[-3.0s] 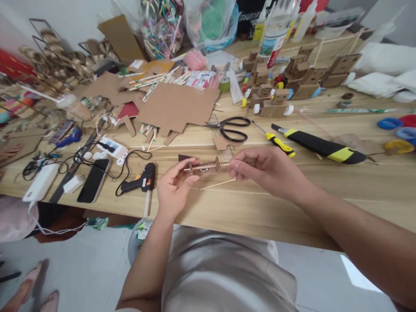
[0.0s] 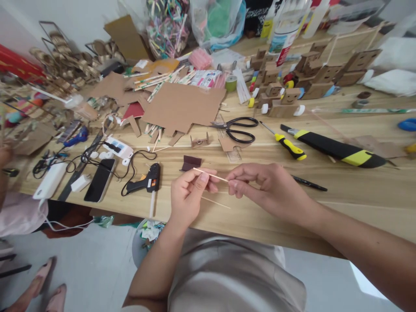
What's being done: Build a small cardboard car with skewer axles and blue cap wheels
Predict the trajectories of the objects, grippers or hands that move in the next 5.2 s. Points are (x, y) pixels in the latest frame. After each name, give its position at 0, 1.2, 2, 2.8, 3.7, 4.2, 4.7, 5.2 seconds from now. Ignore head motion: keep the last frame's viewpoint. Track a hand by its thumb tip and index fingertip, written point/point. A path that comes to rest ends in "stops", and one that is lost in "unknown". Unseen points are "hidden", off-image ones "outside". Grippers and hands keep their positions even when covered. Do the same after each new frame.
folded cardboard chassis: (200, 141) (200, 141) (200, 141) (200, 141) (199, 141) (207, 144) (209, 155) (220, 159)
wooden skewer axle: (212, 176) (222, 177) (236, 191) (240, 171) (244, 149) (261, 138) (255, 145) (239, 155)
left hand: (213, 170)/(218, 175) (226, 171)/(222, 177) (248, 181)/(234, 191) (240, 180)/(233, 191) (187, 148)/(191, 133) (200, 155)/(203, 144) (203, 165)/(205, 153) (212, 165)/(205, 153)
right hand: (226, 182)/(228, 189) (229, 169)/(237, 180) (235, 178)/(236, 186) (243, 154)/(250, 164) (242, 148)/(255, 146) (279, 133)/(279, 137) (269, 140)/(269, 144) (246, 153)/(254, 159)

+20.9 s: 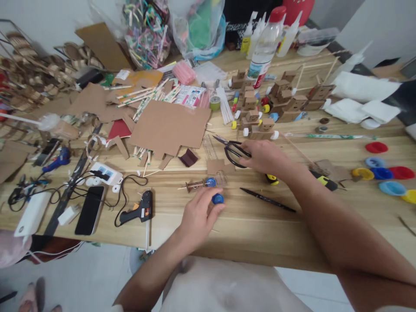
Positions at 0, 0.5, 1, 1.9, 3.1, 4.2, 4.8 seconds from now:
blue bottle cap: (218, 198) (186, 163) (181, 163) (183, 173) (181, 174) (177, 176) (182, 178)
black-handled scissors: (234, 150) (234, 160) (227, 179) (220, 201) (208, 202) (203, 203) (208, 206)
left hand: (221, 201)/(224, 193) (189, 166)/(184, 154) (178, 164)/(182, 154) (172, 163)/(189, 176) (169, 171)/(190, 176) (163, 164)/(181, 177) (169, 169)/(188, 182)
right hand: (238, 157)/(239, 155) (237, 168)/(236, 175) unknown

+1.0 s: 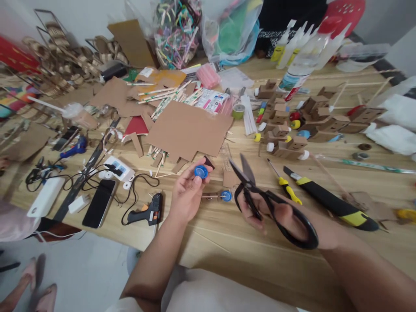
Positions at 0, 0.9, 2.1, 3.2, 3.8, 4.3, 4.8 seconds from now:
blue bottle cap: (201, 172) (202, 185) (200, 185) (195, 186) (200, 189) stops
black-handled scissors: (257, 203) (238, 221) (235, 227) (227, 227) (228, 227) (233, 230) (235, 227)
left hand: (201, 176)/(202, 163) (195, 174)/(207, 188) (190, 181)/(209, 188) (185, 173)/(198, 188) (191, 179)/(206, 194) (191, 181)/(208, 194) (189, 183)/(206, 192)

